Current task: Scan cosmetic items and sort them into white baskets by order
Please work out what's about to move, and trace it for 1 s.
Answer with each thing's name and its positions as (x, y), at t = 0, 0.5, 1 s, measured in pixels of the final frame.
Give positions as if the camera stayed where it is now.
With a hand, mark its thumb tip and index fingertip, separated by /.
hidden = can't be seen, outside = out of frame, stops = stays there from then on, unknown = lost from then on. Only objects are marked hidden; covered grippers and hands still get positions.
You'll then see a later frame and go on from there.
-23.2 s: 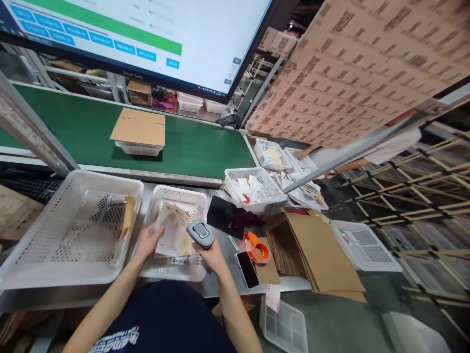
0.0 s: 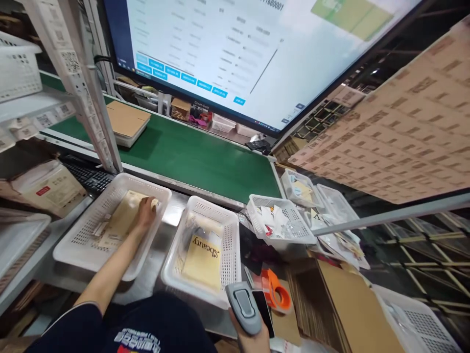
small white cosmetic box: (155, 204) (176, 216) hidden
left hand: (154, 209)/(155, 202) (171, 211)/(168, 207) (137, 207)/(124, 203)

